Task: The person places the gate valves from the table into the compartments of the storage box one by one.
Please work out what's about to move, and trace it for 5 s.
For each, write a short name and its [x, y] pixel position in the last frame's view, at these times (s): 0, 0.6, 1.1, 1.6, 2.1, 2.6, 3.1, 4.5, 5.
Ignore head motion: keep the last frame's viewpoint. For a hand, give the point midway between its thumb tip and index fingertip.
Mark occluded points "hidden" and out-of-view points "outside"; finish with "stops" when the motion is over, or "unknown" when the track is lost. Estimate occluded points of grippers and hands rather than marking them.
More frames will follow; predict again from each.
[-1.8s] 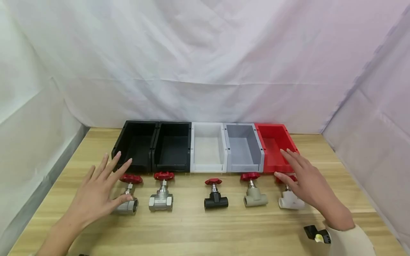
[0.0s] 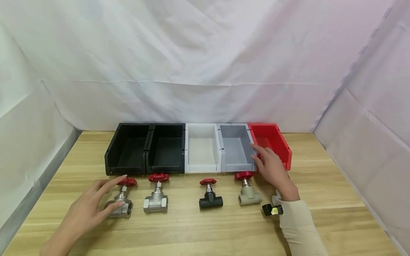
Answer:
left hand: [123, 191] [128, 198] [131, 204] [131, 210] [130, 211] [130, 211] [129, 211] [130, 209] [130, 207]

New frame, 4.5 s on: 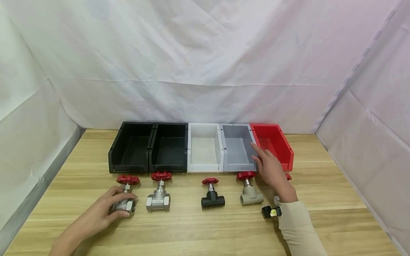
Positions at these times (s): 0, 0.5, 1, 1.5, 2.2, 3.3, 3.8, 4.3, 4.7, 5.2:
silver gate valve with red handwheel: [126, 198] [127, 197] [128, 195] [127, 191] [126, 178] [130, 156] [134, 151] [135, 149] [136, 148] [139, 149]
left hand: [133, 207] [133, 205] [135, 203] [132, 199] [132, 187] [135, 164] [138, 159] [139, 155] [141, 154] [143, 154]

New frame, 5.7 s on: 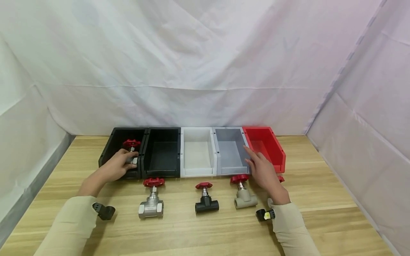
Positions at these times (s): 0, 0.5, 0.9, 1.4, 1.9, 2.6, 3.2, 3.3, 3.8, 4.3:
left hand: [135, 160] [136, 160] [136, 161] [135, 162] [132, 163] [134, 175] [139, 184] [141, 187] [148, 199] [154, 204]

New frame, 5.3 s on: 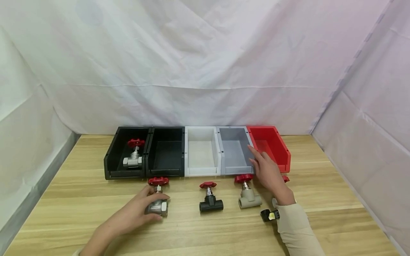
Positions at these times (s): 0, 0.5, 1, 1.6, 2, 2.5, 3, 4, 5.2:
silver gate valve with red handwheel: [158, 199] [158, 199] [158, 199] [158, 199] [158, 199] [160, 200] [161, 200] [162, 195] [165, 171]
left hand: [165, 209] [166, 210] [166, 209] [166, 209] [166, 210] [167, 210] [168, 211] [169, 204] [172, 180]

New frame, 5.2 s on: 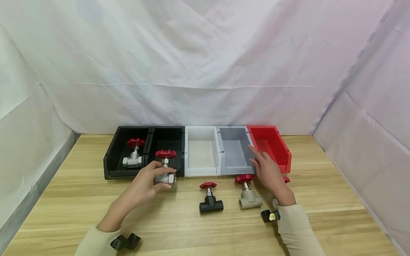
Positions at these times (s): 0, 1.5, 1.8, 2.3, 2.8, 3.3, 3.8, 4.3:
silver gate valve with red handwheel: [165, 171] [170, 151] stops
left hand: [172, 180] [176, 159] stops

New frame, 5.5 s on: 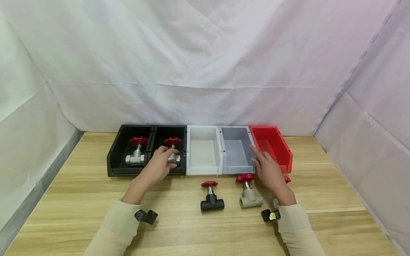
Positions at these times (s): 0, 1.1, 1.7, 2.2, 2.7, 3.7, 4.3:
left hand: [177, 159] [193, 176] [209, 195] [215, 205] [219, 208] stops

